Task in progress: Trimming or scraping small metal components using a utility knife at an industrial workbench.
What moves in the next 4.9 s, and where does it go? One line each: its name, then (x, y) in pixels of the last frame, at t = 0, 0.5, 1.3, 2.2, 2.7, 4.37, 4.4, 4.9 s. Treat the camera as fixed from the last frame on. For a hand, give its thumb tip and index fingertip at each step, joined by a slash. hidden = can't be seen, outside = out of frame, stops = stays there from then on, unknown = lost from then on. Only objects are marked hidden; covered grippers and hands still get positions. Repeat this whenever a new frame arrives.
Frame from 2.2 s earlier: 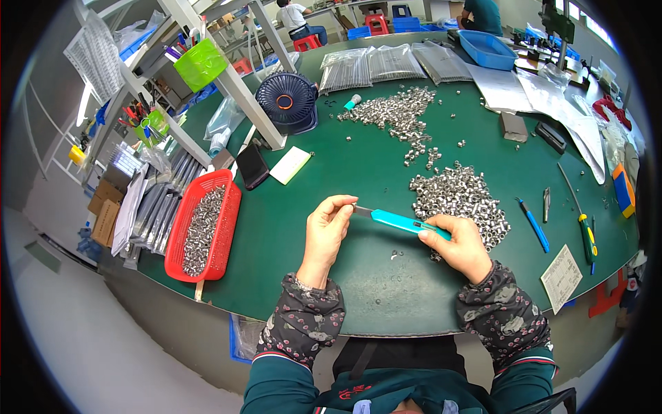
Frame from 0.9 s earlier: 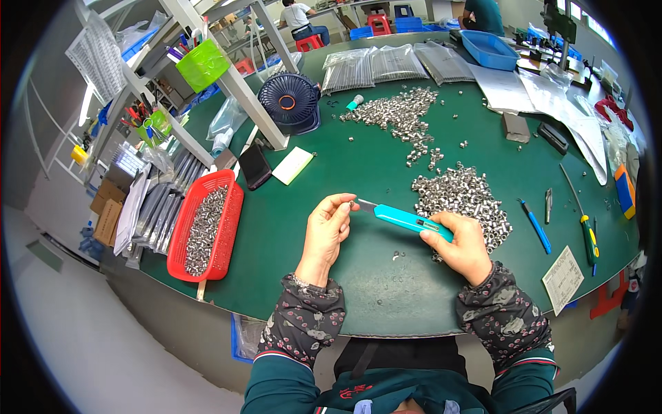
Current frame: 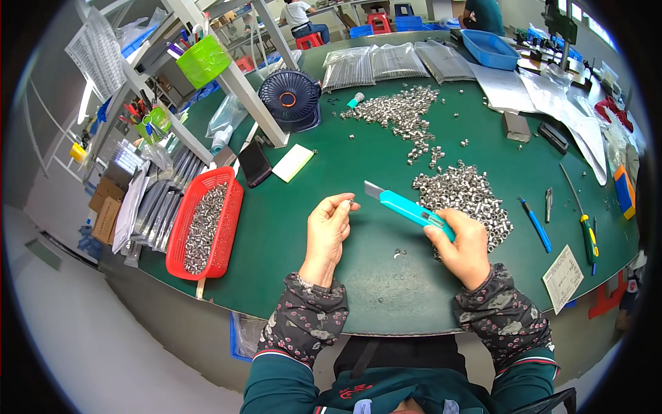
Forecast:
turquoise utility knife: (411, 210) (406, 224) (431, 184) (404, 222) (450, 164) (404, 223) stops
small silver metal component: (351, 202) (357, 205) (351, 203) (353, 205) (360, 212) hidden hidden hidden
left hand: (348, 202)/(351, 196) (353, 204)/(357, 198) (347, 202)/(354, 197) (346, 204)/(351, 202) (356, 189)/(363, 193) (346, 203)/(354, 201) stops
right hand: (427, 231)/(436, 220) (423, 238)/(427, 234) (445, 206)/(447, 206) (423, 236)/(426, 233) (460, 190)/(457, 193) (423, 237)/(427, 233) (423, 237)/(428, 234) (424, 237)/(432, 227)

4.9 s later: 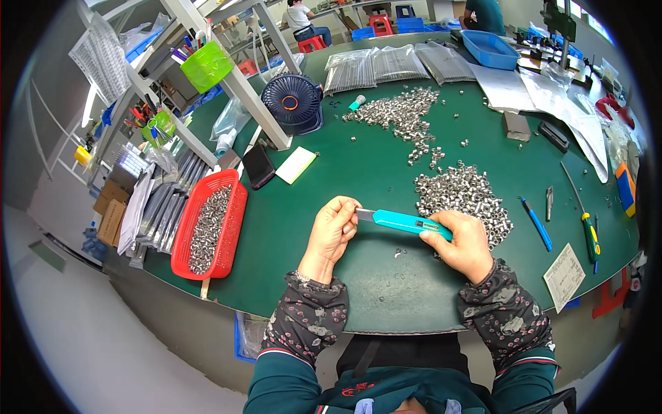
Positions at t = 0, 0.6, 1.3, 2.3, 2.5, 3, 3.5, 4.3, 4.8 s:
turquoise utility knife: (404, 223) (408, 217) (413, 211) (410, 213) (408, 218) (411, 206) (407, 217) (408, 212) (405, 220)
left hand: (349, 200)/(355, 207) (347, 199)/(354, 212) (344, 196)/(347, 219) (347, 201)/(351, 194) (346, 201)/(353, 197) (343, 199)/(354, 201) (348, 200)/(356, 194) (348, 199)/(356, 195) (345, 198)/(353, 200)

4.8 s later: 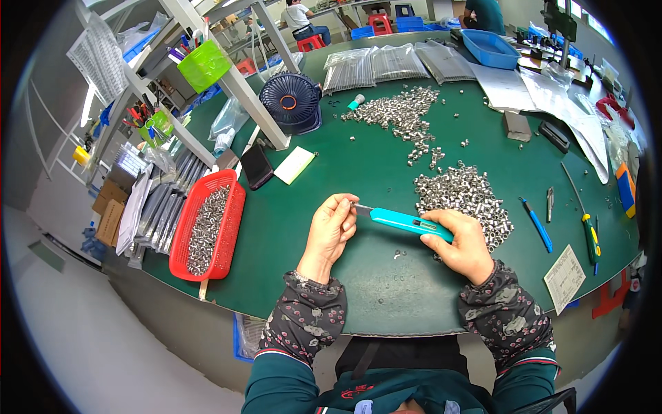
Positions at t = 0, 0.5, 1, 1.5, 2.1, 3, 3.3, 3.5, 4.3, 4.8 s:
turquoise utility knife: (404, 221) (448, 167) (445, 169) (440, 174) (429, 182) (408, 218) (406, 220) (406, 219) (407, 218) (411, 211)
small silver metal component: hidden hidden hidden hidden (368, 198) (358, 199) (355, 203) (356, 204) (354, 196) (353, 196)
left hand: (344, 199)/(352, 200) (353, 198)/(361, 202) (416, 213)/(409, 208) (430, 271)/(422, 247) (358, 195)/(366, 195) (350, 196)/(358, 194) (346, 195)/(358, 200) (347, 193)/(359, 201) (344, 191)/(352, 197) (343, 191)/(356, 193)
right hand: (426, 240)/(428, 218) (457, 197)/(463, 180) (456, 195)/(460, 180) (451, 201)/(456, 183) (443, 208)/(449, 189) (427, 236)/(429, 218) (426, 238)/(429, 220) (427, 237)/(430, 216) (428, 237)/(430, 216) (431, 230)/(435, 210)

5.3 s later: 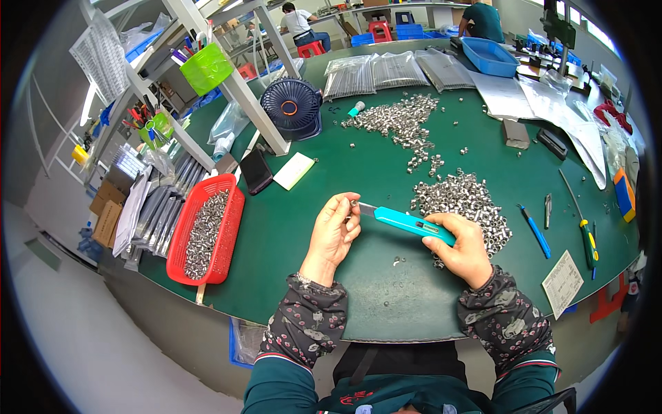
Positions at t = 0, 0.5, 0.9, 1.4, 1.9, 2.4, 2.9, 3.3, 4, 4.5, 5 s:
turquoise utility knife: (408, 223) (407, 225) (410, 220) (410, 220) (407, 224) (404, 227) (403, 225) (438, 182) (420, 203) (404, 228) (403, 230)
left hand: (343, 199)/(354, 198) (350, 201)/(359, 204) (349, 201)/(357, 201) (349, 201)/(354, 198) (346, 201)/(356, 202) (347, 199)/(357, 213) (344, 199)/(354, 217) (379, 206)/(382, 211) (359, 210)/(361, 203) (346, 211)/(351, 208) (354, 216)/(355, 213)
right hand: (428, 241)/(430, 221) (427, 244)/(430, 225) (430, 239)/(432, 220) (428, 239)/(432, 220) (427, 243)/(430, 221) (427, 243)/(429, 223) (429, 242)/(432, 222) (450, 212)/(456, 192) (435, 227)/(443, 205) (425, 247)/(429, 225) (425, 247)/(428, 227)

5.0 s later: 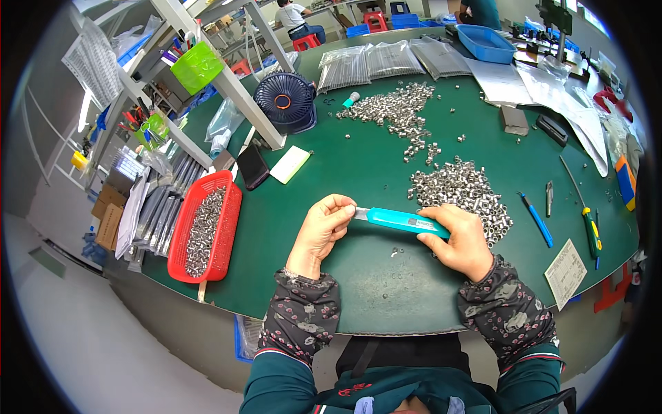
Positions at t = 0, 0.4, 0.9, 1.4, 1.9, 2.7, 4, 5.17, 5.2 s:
turquoise utility knife: (400, 220) (400, 219) (402, 218) (402, 218) (403, 221) (402, 219) (404, 207) (400, 220) (401, 220)
small silver metal component: (356, 209) (353, 207) (350, 204) (352, 204) (354, 211) (346, 201) hidden hidden hidden
left hand: (350, 208)/(352, 205) (347, 205)/(352, 201) (342, 201)/(348, 201) (346, 201)/(351, 202) (349, 209)/(351, 207) (339, 199)/(344, 199) (372, 209)/(380, 214) (335, 198)/(343, 193) (336, 198)/(344, 194)

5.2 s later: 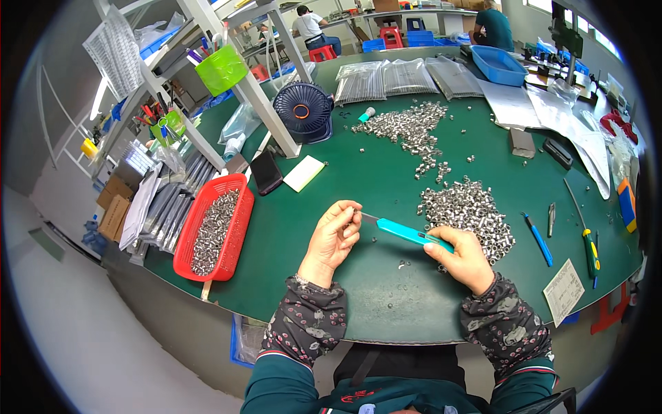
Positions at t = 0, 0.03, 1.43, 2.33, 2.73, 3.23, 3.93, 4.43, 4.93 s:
turquoise utility knife: (409, 234) (409, 234) (406, 236) (409, 239) (414, 234) (412, 231) (410, 231) (410, 230) (418, 217)
small silver metal component: (357, 211) (357, 211) (359, 222) (366, 237) (368, 237) (359, 210) (364, 217) (364, 218) (358, 210)
left hand: (347, 209)/(355, 205) (349, 209)/(356, 206) (354, 209)/(358, 223) (367, 228)/(358, 244) (369, 228)/(364, 243) (352, 210)/(358, 207) (358, 214)/(363, 214) (358, 213)/(363, 216) (351, 206)/(360, 214)
right hand: (426, 248)/(430, 241) (426, 249)/(429, 241) (426, 249)/(433, 234) (437, 248)/(442, 227) (444, 240)/(442, 220) (432, 246)/(437, 231) (430, 245)/(436, 230) (432, 243)/(442, 227) (441, 234)/(451, 215)

